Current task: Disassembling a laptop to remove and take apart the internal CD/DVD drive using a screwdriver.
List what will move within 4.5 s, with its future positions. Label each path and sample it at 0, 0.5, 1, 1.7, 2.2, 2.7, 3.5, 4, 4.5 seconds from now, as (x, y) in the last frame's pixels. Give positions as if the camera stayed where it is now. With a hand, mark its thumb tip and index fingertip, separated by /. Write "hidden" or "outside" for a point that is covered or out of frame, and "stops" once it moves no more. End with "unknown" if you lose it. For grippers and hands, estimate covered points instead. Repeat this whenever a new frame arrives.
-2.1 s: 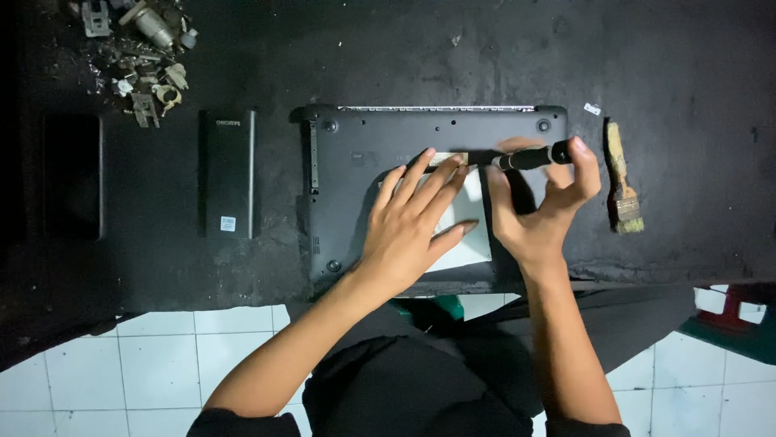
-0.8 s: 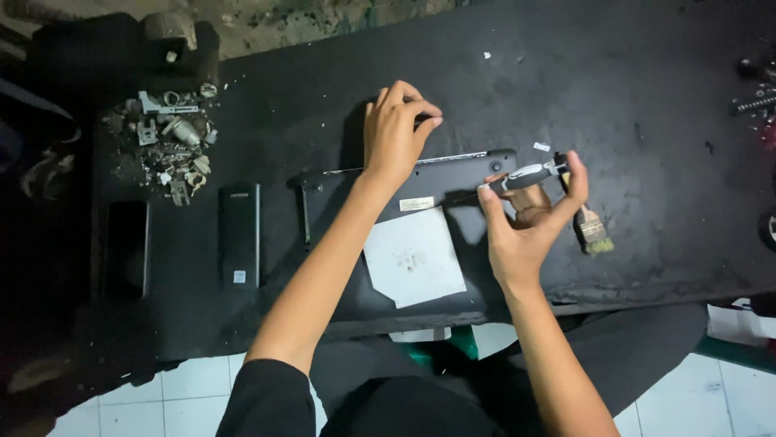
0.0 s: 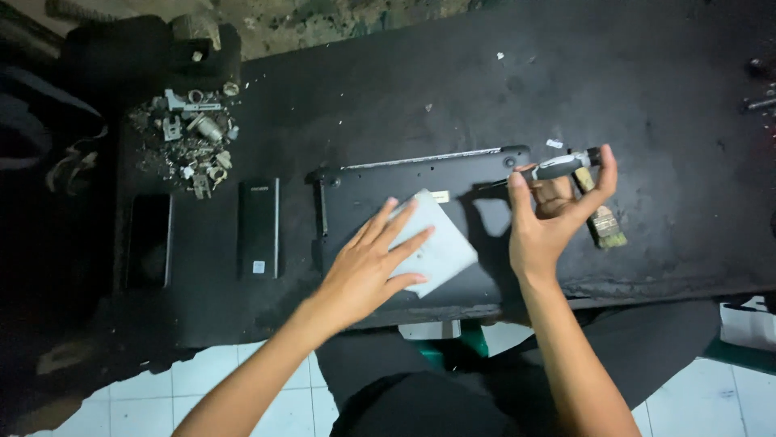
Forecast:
black and white screwdriver: (552, 169) (555, 173) (513, 237) (475, 245) (480, 235) (474, 239) (478, 237) (485, 235) (484, 241)
slim CD/DVD drive: (422, 245) (411, 237) stops
silver metal drive cover plate: (424, 245) (411, 238) (413, 227) (411, 229) stops
left hand: (422, 279)/(431, 235) (427, 261)/(420, 215) (442, 249)/(449, 211) stops
right hand: (517, 177)/(612, 157) (526, 172)/(607, 166) (500, 246)/(557, 227) (455, 246)/(482, 230) (458, 246)/(494, 217) (458, 248)/(487, 224) (459, 247)/(492, 219) (463, 248)/(505, 220) (464, 248)/(506, 228)

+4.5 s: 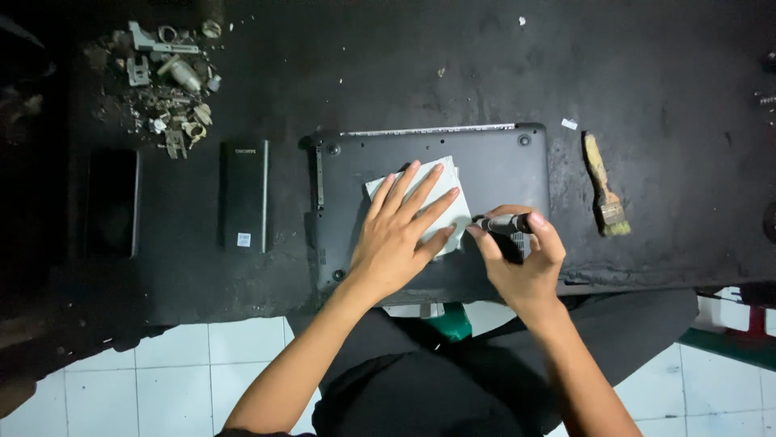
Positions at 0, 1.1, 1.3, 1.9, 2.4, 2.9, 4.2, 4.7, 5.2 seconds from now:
black and white screwdriver: (503, 223) (580, 247) (593, 236) (559, 219) (555, 230) (555, 216) (533, 257) (512, 231) (534, 228)
slim CD/DVD drive: (418, 214) (422, 210) (422, 210) (422, 210) (422, 210) (417, 233) (421, 292) (454, 302) (471, 306)
silver metal drive cover plate: (421, 211) (425, 208) (425, 208) (425, 208) (425, 208) (420, 235) (421, 294) (454, 304) (472, 308)
thin metal screwdriver bit: hidden (496, 249) (510, 239) (496, 228) (493, 254) (513, 261) hidden hidden hidden
left hand: (457, 228)/(462, 191) (485, 238)/(491, 246) (497, 231)/(499, 242) (485, 87)/(480, 90) (441, 190)/(428, 141) (423, 252)/(390, 189) (359, 278)/(434, 256) (404, 274)/(473, 261) (434, 278)/(504, 273)
right hand: (477, 229)/(533, 212) (544, 248)/(647, 239) (556, 238)/(656, 230) (522, 227)/(609, 203) (537, 230)/(610, 207) (551, 229)/(533, 206) (463, 296)/(482, 273) (457, 294)/(469, 249) (483, 283)/(491, 257)

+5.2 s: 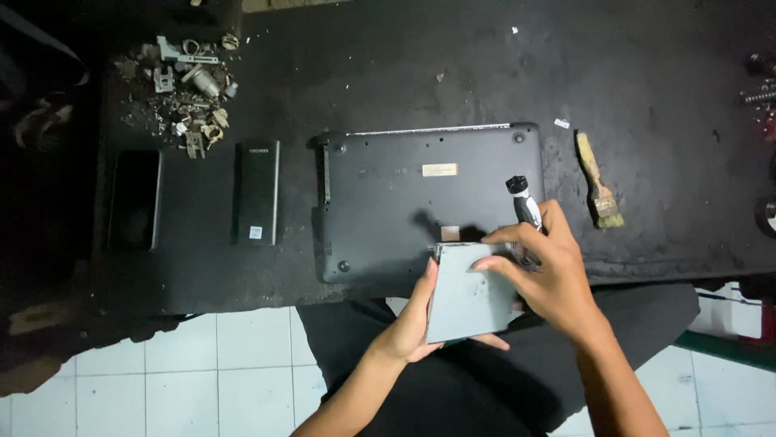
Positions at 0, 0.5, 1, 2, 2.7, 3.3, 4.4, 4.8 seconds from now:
black and white screwdriver: (526, 212) (526, 231) (497, 232) (512, 291) (541, 312) (701, 171) (680, 198) (672, 208)
slim CD/DVD drive: (470, 291) (426, 267) (426, 263) (431, 265) (441, 282) (395, 252) (434, 242) (440, 248)
silver metal drive cover plate: (470, 291) (435, 264) (452, 260) (448, 252) (461, 264) (615, 171) (641, 174) (639, 172)
left hand: (432, 259)/(500, 257) (407, 272)/(419, 206) (416, 280)/(428, 204) (443, 320)/(402, 207) (462, 342)/(416, 223) (320, 234)/(418, 197) (437, 267)/(411, 221) (444, 268)/(418, 225)
right hand: (479, 265)/(487, 241) (450, 308)/(487, 216) (451, 314)/(462, 222) (470, 283)/(474, 285) (485, 291)/(495, 298) (653, 185)/(669, 210) (693, 197)/(690, 178) (635, 224)/(716, 177)

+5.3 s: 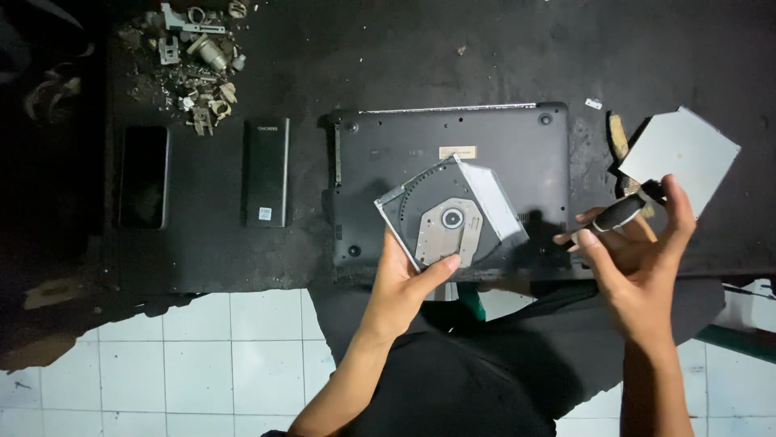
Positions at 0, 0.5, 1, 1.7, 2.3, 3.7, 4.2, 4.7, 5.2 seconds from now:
black and white screwdriver: (616, 215) (607, 222) (599, 221) (565, 239) (419, 336) (231, 177) (379, 243) (395, 243) (373, 232)
slim CD/DVD drive: (450, 218) (448, 222) (440, 228) (443, 186) stops
black screwdriver bit case: (267, 172) (267, 172) (267, 172) (267, 172) (267, 172) (275, 175) (431, 242) (440, 237) (424, 215)
left hand: (454, 261)/(421, 202) (452, 252)/(421, 201) (445, 239)/(413, 202) (442, 205)/(415, 146) (432, 354)/(435, 331) (279, 172)/(240, 172) (423, 239)/(382, 236) (436, 240)/(399, 236) (421, 217)/(372, 227)
right hand: (584, 239)/(661, 180) (573, 246)/(653, 185) (566, 248)/(637, 185) (550, 253)/(573, 224) (458, 339)/(463, 340) (491, 305)/(485, 291) (460, 310)/(462, 245) (473, 296)/(476, 250) (478, 265)/(475, 270)

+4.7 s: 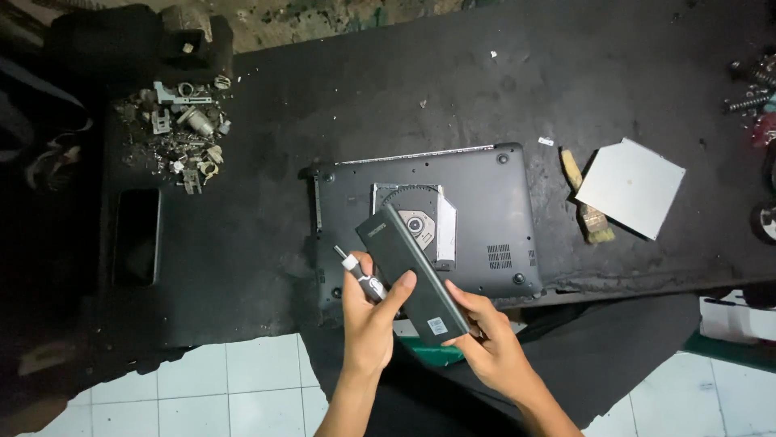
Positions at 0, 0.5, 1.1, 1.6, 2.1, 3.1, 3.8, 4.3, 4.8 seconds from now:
black and white screwdriver: (369, 284) (346, 275) (359, 299) hidden hidden hidden (413, 285) stops
black screwdriver bit case: (412, 274) (394, 255) (434, 276) (432, 319) (438, 297) (439, 288) (445, 293) (448, 297) (450, 300)
left hand: (406, 278)/(373, 276) (390, 258)/(346, 270) (376, 299)/(371, 286) (409, 262)/(472, 298) (410, 277)/(473, 306) (411, 283)/(467, 297) (420, 295)/(460, 275) (424, 296)/(455, 270) (426, 296)/(459, 267)
right hand: (450, 328)/(449, 284) (450, 299)/(449, 303) (520, 213)/(502, 238) (463, 225)/(464, 253) (509, 188)/(484, 192) (496, 276)/(491, 274) (466, 274)/(514, 255) (482, 271)/(493, 249) (500, 265)/(515, 226)

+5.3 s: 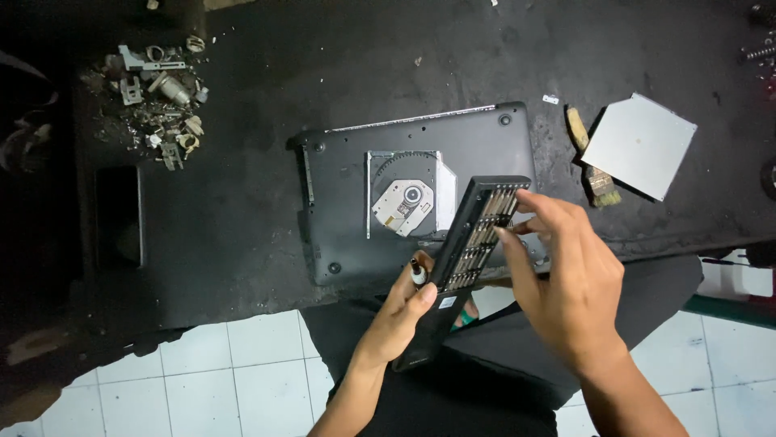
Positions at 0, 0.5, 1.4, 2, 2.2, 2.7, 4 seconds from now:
black and white screwdriver: (418, 274) (420, 277) (421, 262) (420, 264) (419, 263) (448, 281) (218, 156)
black screwdriver bit case: (458, 269) (461, 272) (454, 275) (452, 275) (452, 275) (478, 300) (236, 217)
left hand: (434, 284)/(456, 259) (435, 287)/(452, 251) (431, 271)/(477, 267) (431, 271)/(470, 267) (431, 269)/(472, 275) (460, 288)/(503, 280) (251, 149)/(235, 169)
right hand: (507, 226)/(523, 198) (524, 218)/(527, 201) (524, 199)/(530, 188) (549, 206)/(498, 185) (547, 210)/(498, 194) (550, 205)/(523, 191) (519, 297)/(496, 278)

